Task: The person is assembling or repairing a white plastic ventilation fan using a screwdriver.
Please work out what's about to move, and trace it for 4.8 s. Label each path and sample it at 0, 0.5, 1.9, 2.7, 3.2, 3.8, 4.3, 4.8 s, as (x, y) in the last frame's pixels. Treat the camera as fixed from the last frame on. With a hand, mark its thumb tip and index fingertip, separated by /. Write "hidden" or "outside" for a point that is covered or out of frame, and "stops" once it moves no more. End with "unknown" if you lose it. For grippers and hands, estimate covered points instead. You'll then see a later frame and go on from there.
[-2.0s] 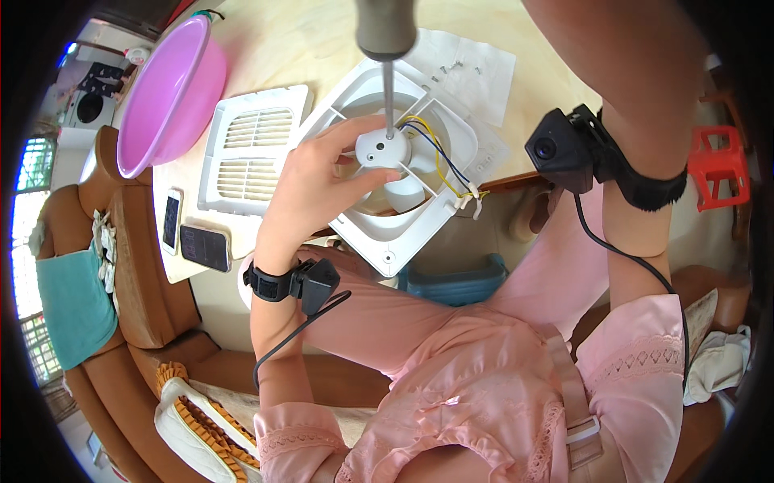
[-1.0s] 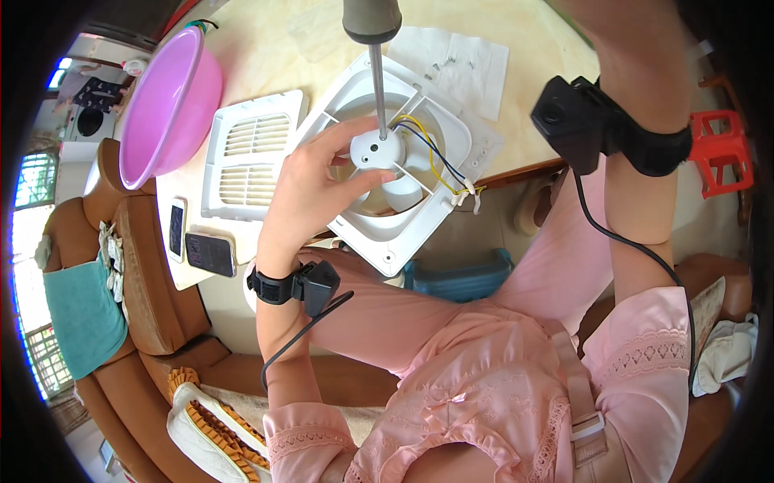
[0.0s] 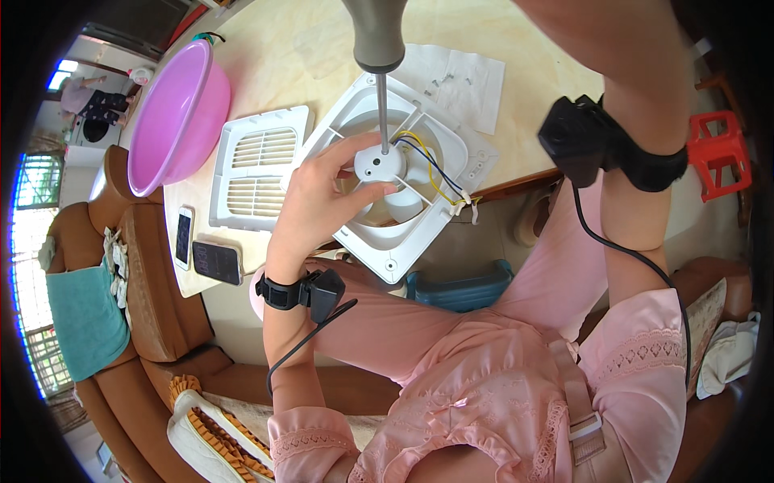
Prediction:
gray-handled screwdriver: (380, 65) (373, 57) (370, 73) (373, 76) (371, 56) (351, 61) (422, 35) (410, 46)
small metal screw: hidden hidden hidden hidden hidden (312, 177) (357, 163) (353, 167)
left hand: (388, 191)/(380, 140) (385, 190)/(379, 139) (387, 192)/(378, 147) (382, 193)/(373, 149) (393, 192)/(379, 142) (397, 190)/(386, 141) (401, 189)/(392, 136) (405, 184)/(393, 137)

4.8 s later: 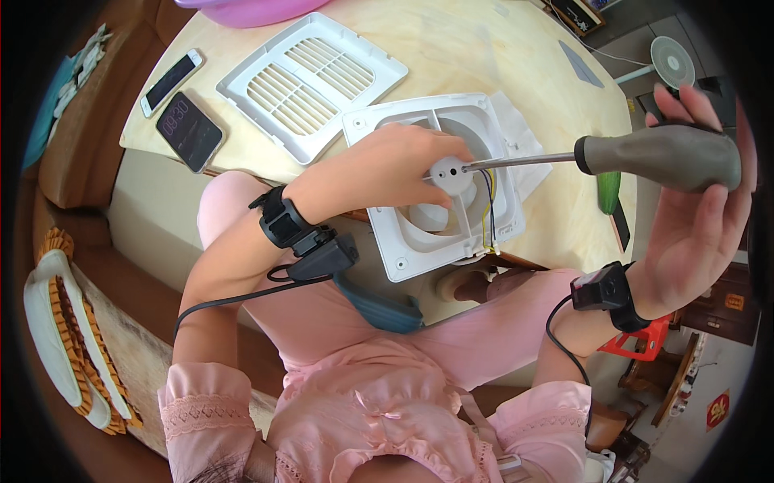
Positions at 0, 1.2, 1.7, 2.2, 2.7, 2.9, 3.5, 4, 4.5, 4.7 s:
gray-handled screwdriver: (595, 155) (607, 155) (610, 161) (616, 154) (612, 162) (614, 151) (613, 157) (620, 160) (616, 152) (607, 152)

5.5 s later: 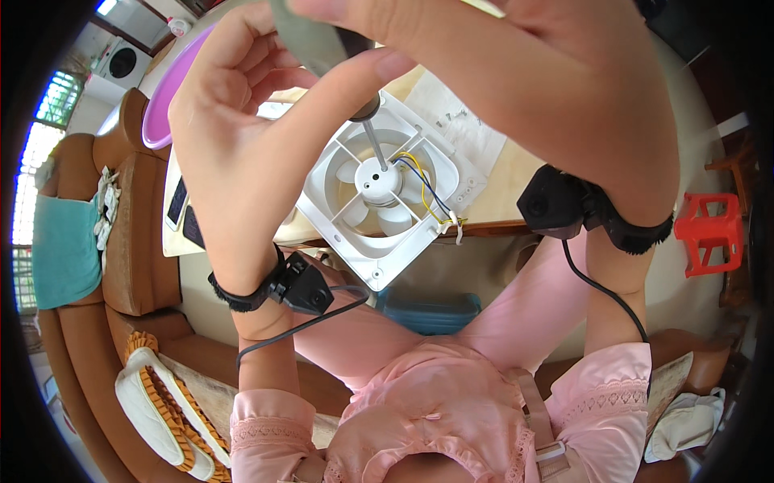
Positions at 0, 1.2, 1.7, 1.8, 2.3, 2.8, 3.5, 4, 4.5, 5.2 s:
gray-handled screwdriver: (357, 97) (374, 103) (376, 110) (385, 112) (376, 107) (362, 82) (393, 80) (394, 82) (373, 84) (430, 62)
left hand: (314, 70)/(284, 15) (415, 67)/(396, 15) (383, 79)/(375, 44) (406, 88)/(403, 47) (390, 89)/(394, 50) (377, 201)/(376, 152) (384, 205)/(378, 152) (383, 204)/(377, 155) (392, 202)/(391, 152) (397, 200)/(397, 149)
right hand: (452, 32)/outside (592, 50)/outside (601, 51)/outside (597, 52)/outside (581, 49)/outside (579, 48)/outside (521, 5)/outside (417, 6)/outside outside outside

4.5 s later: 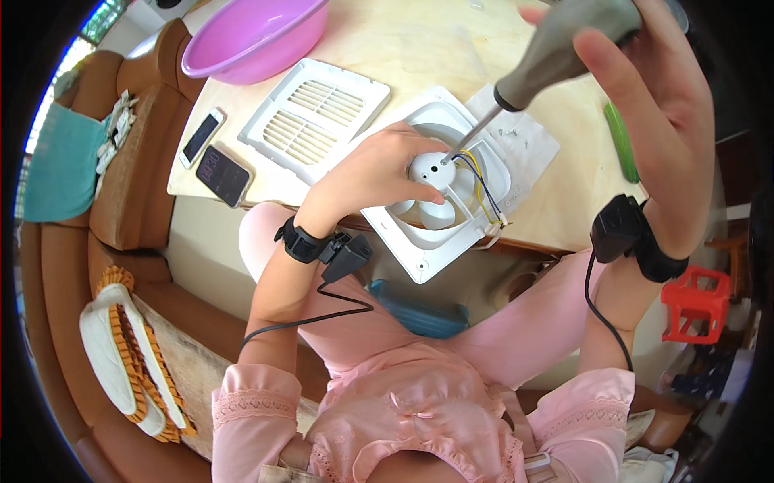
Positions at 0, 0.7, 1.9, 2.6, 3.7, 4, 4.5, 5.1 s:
gray-handled screwdriver: (518, 89) (539, 87) (648, 168) (647, 167) (544, 137) (553, 143) (544, 144) (578, 132)
right hand: (549, 20)/outside (587, 13)/outside (714, 160)/(703, 152) (709, 162)/(703, 153) (530, 141)/(531, 129) (540, 149)/(542, 144) (529, 150)/(533, 147) (545, 131)/(551, 128)

